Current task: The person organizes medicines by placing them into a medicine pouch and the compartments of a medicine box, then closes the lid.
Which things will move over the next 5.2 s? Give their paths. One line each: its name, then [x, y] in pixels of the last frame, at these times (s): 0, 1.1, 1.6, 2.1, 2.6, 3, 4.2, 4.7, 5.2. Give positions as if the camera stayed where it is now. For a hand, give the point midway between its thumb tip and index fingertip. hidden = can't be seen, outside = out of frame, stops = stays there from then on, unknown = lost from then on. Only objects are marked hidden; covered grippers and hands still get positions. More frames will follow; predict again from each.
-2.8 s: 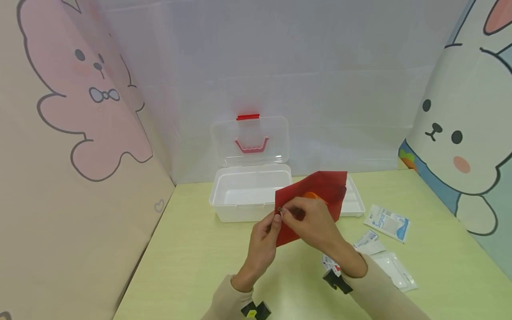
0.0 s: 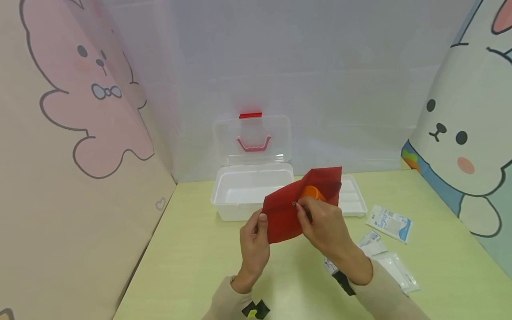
red zippered medicine pouch: [299, 206] [298, 207] [297, 208] [282, 210] [282, 208] [282, 211] [270, 195] [261, 171] [254, 161]
left hand: [270, 212] [265, 210] [263, 211] [239, 212] [237, 210] [237, 214] [219, 188] [214, 161] [213, 153]
right hand: [296, 209] [307, 204] [311, 203] [341, 192] [342, 191] [342, 193] [317, 185] [305, 163] [292, 152]

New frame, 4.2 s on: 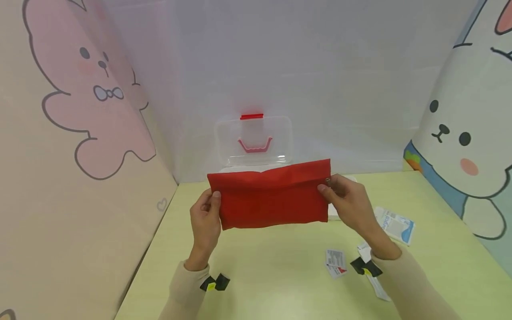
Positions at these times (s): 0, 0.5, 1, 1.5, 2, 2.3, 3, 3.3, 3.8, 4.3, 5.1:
red zippered medicine pouch: [271, 196] [263, 170] [258, 161] [255, 173] [256, 184] [256, 184] [253, 187] [255, 190] [258, 193] stops
left hand: [221, 190] [215, 162] [214, 155] [216, 164] [218, 172] [219, 174] [225, 183] [222, 181] [222, 179] [217, 180] [247, 167]
right hand: [319, 187] [307, 165] [293, 153] [286, 163] [288, 170] [289, 172] [285, 186] [286, 185] [288, 175] [310, 166] [344, 169]

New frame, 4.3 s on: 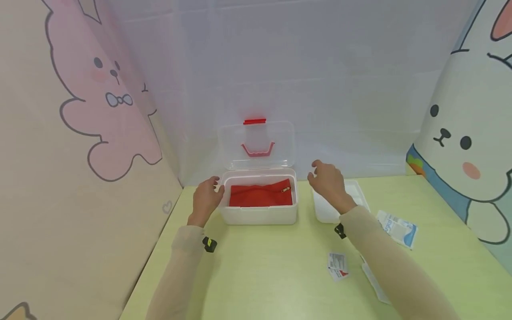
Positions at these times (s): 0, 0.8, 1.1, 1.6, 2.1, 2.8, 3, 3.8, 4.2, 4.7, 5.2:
white compartment tray: [336, 206] [336, 206] [336, 206] [336, 206] [336, 206] [338, 196] [337, 196] [336, 193] [339, 186] [339, 178] [333, 176]
left hand: [220, 183] [250, 170] [277, 170] [315, 178] [323, 194] [317, 207] [316, 208] [318, 206] [322, 200] [316, 188] [299, 195]
right hand: [312, 170] [345, 172] [352, 178] [361, 185] [366, 191] [369, 204] [367, 206] [369, 210] [377, 197] [380, 186] [367, 187]

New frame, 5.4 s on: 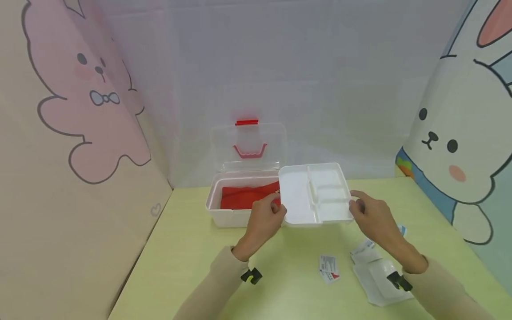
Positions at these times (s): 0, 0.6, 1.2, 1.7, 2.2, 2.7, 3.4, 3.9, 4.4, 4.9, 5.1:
white compartment tray: [315, 194] [298, 221] [293, 249] [292, 260] [291, 261] stops
left hand: [283, 203] [263, 228] [259, 257] [259, 266] [259, 267] [258, 264] [292, 294] [294, 296] [288, 292] [277, 286] [274, 283]
right hand: [350, 198] [332, 226] [325, 253] [321, 265] [319, 267] [317, 260] [299, 234] [291, 230] [295, 231] [305, 236] [309, 239]

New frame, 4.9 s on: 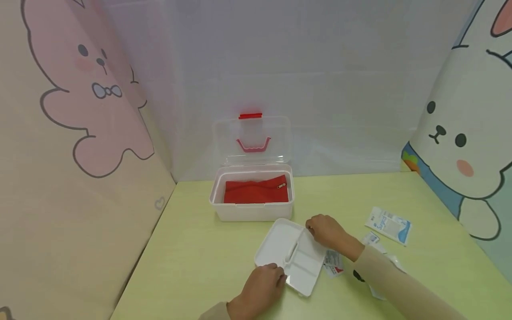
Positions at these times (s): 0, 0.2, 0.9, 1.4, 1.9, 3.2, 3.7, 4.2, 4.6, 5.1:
small sachet with grey print: [333, 259] [333, 259] [333, 259] [333, 259] [333, 259] [331, 268] [331, 267] [336, 261] [335, 238] [307, 232]
left hand: [282, 279] [278, 276] [265, 254] [265, 247] [267, 242] [266, 237] stops
right hand: [309, 230] [313, 233] [316, 241] [318, 249] [321, 247] [338, 267] [339, 268] [340, 253] [338, 233] [309, 227]

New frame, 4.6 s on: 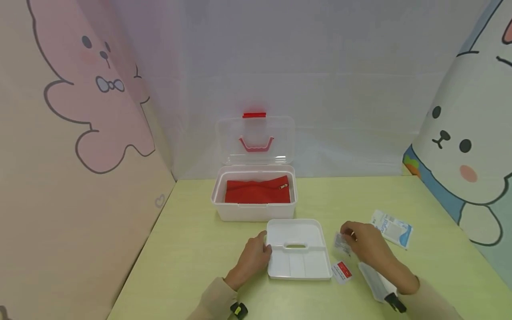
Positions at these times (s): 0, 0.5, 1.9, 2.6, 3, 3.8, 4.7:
small sachet with grey print: [342, 243] [314, 236] [281, 265] stops
right hand: [341, 236] [313, 230] [279, 258] [290, 244] [315, 239] [339, 264] [337, 272]

